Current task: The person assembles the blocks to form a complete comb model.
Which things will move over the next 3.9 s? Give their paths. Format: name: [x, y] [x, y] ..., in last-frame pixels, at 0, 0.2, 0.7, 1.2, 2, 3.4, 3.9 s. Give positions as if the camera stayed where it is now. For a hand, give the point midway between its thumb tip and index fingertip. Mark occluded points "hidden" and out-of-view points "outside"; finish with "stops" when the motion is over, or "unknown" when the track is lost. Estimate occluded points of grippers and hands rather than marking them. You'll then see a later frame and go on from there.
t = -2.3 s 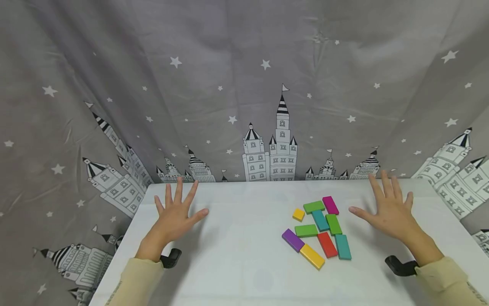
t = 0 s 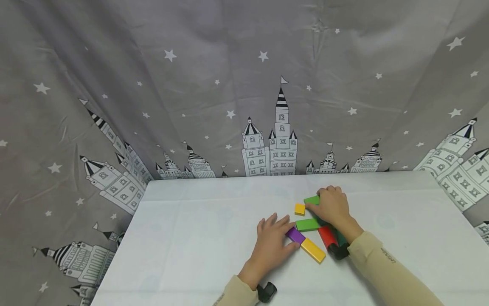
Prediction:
purple rectangular block: [294, 235] [294, 235] [292, 233] [287, 232] [276, 226] [249, 208] [248, 209]
left hand: [288, 232] [288, 233] [285, 232] [280, 229] [268, 224] [240, 208] [236, 206]

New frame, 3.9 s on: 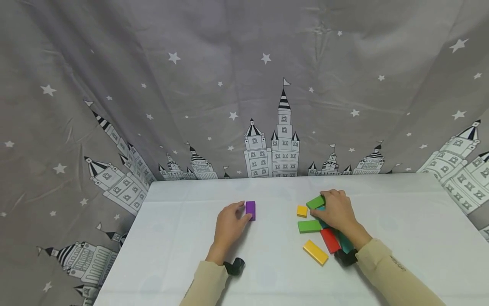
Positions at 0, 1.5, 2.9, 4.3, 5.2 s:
green rectangular block: [316, 202] [287, 189] [256, 193] [252, 193] [251, 193]
right hand: [307, 202] [278, 190] [246, 193] [244, 192] [251, 189]

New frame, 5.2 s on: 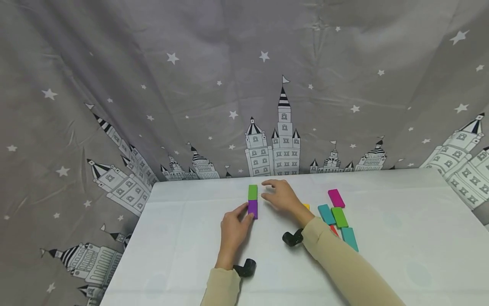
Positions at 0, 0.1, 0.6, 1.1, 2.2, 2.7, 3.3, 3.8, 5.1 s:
magenta rectangular block: [336, 199] [336, 199] [336, 199] [336, 199] [336, 199] [336, 199] [332, 191] [315, 196] [270, 219]
left hand: [241, 207] [239, 206] [237, 198] [240, 195] [243, 198] stops
right hand: [253, 188] [256, 189] [276, 189] [307, 190] [328, 200] [327, 199] [325, 191] [309, 197] [262, 220]

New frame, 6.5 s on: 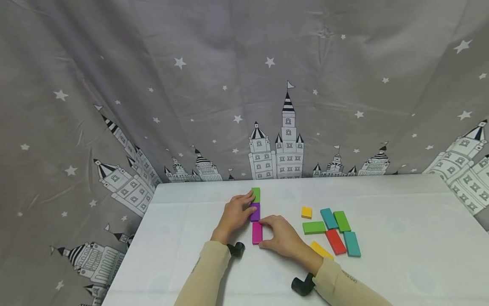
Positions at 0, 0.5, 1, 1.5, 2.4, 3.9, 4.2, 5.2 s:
small yellow square block: [306, 212] [306, 212] [306, 212] [306, 212] [306, 212] [307, 212] [307, 210] [288, 216]
right hand: [250, 232] [249, 232] [247, 231] [250, 226] [292, 200] [298, 212] [298, 211] [281, 217]

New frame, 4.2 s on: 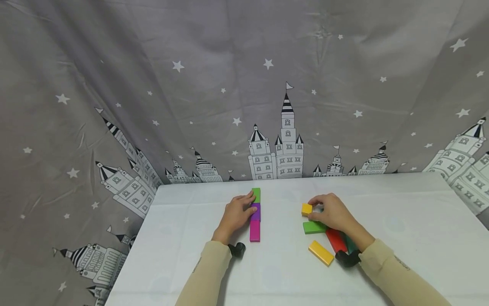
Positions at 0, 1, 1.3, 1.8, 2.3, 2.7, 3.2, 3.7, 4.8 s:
small yellow square block: [307, 210] [288, 216] [280, 224] [266, 236] [259, 243] [258, 246] stops
right hand: [299, 210] [281, 217] [272, 224] [259, 236] [252, 242] [251, 246] [250, 248] [248, 248] [267, 225]

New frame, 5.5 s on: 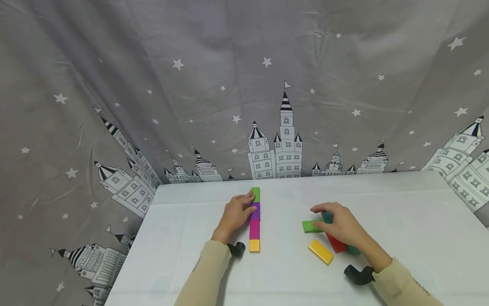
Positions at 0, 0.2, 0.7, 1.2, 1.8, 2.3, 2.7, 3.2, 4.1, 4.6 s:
green rectangular block: [313, 226] [313, 226] [312, 224] [307, 221] [307, 221] [307, 221] [306, 219] [297, 227] [271, 250] [261, 262]
right hand: [303, 216] [304, 219] [303, 222] [298, 216] [296, 219] [295, 221] [296, 218] [285, 226] [260, 248] [251, 263]

